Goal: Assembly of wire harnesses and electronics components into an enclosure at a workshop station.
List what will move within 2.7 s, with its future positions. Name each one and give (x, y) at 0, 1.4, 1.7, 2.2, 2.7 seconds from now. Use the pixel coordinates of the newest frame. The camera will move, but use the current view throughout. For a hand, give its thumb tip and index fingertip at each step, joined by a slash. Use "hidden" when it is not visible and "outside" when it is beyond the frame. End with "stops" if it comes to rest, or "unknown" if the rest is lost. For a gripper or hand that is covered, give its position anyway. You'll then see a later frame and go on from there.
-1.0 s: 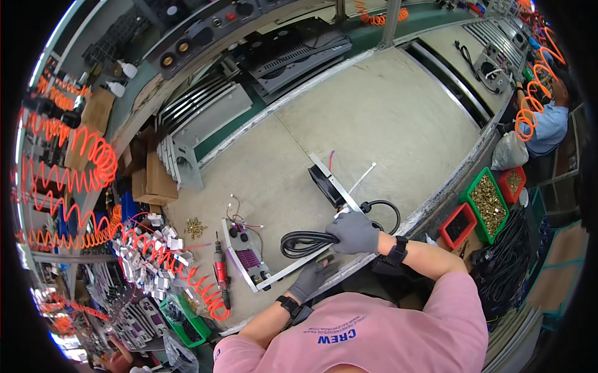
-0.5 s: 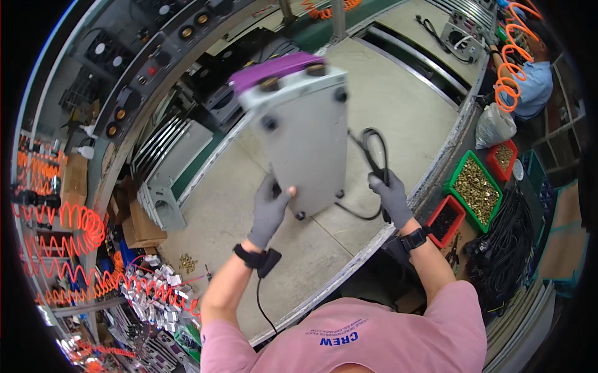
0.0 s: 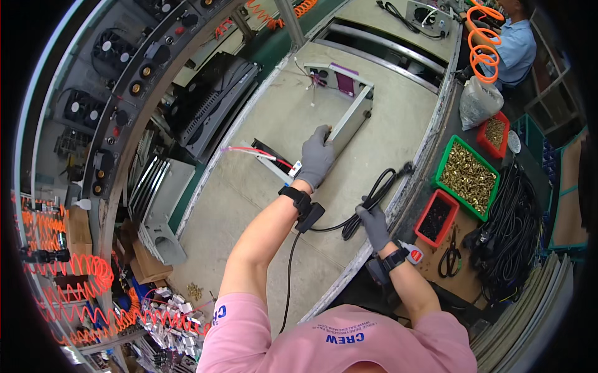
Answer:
grey metal enclosure with purple panel: (332, 135) hidden hidden (262, 320) (262, 320)
bundled black power cord: (370, 201) hidden hidden (336, 287) (336, 287)
left hand: (332, 142)/(329, 130) outside outside outside outside
right hand: (358, 209)/(362, 200) outside outside outside outside

